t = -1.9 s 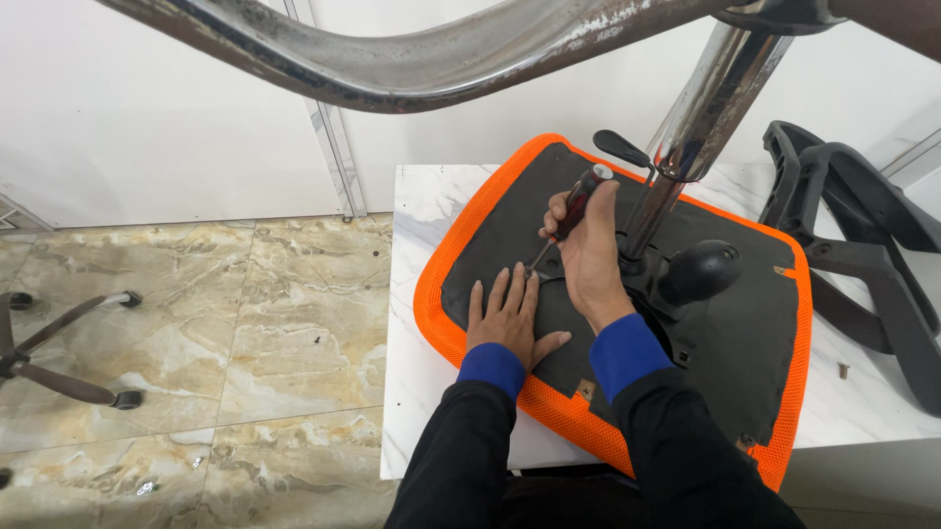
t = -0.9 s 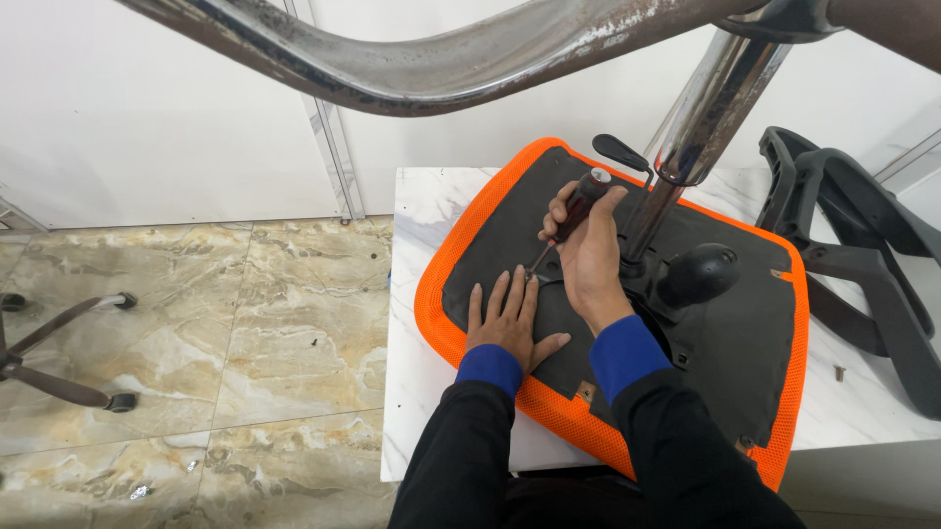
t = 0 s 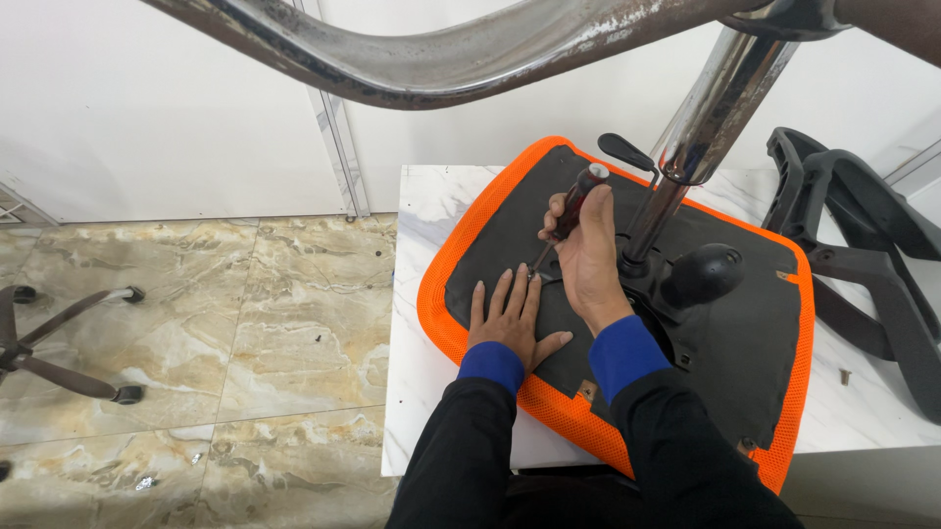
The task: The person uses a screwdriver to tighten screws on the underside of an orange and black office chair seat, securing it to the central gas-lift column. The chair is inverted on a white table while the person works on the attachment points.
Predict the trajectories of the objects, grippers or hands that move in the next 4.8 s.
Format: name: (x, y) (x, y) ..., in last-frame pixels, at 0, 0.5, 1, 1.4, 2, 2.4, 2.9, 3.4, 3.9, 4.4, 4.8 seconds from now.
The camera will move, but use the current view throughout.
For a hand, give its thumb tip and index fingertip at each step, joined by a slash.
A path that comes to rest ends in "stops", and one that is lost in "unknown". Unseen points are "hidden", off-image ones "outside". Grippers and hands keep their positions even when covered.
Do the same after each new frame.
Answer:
left hand: (574, 336)/(535, 277) (574, 336)/(536, 276) (574, 337)/(536, 277) (575, 337)/(535, 276) (574, 337)/(534, 279) (575, 337)/(520, 276) (576, 336)/(525, 271) (577, 337)/(514, 269) (576, 336)/(524, 270) stops

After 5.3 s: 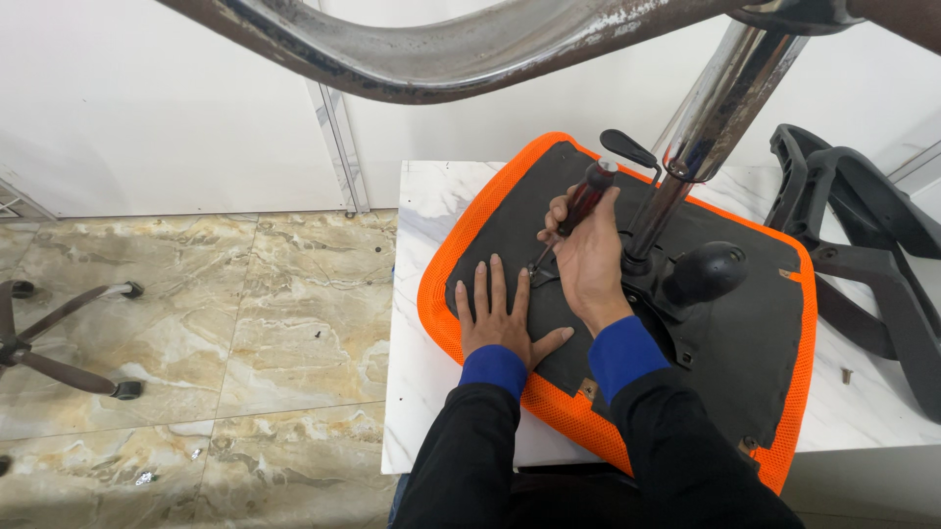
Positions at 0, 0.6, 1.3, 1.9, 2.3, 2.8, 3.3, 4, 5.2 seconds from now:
right hand: (620, 188)/(569, 195) (597, 188)/(579, 190) (622, 189)/(566, 195) (618, 196)/(578, 195) (618, 195)/(574, 199) (616, 193)/(571, 197) (617, 196)/(568, 201) (632, 197)/(577, 201) (624, 193)/(564, 202)

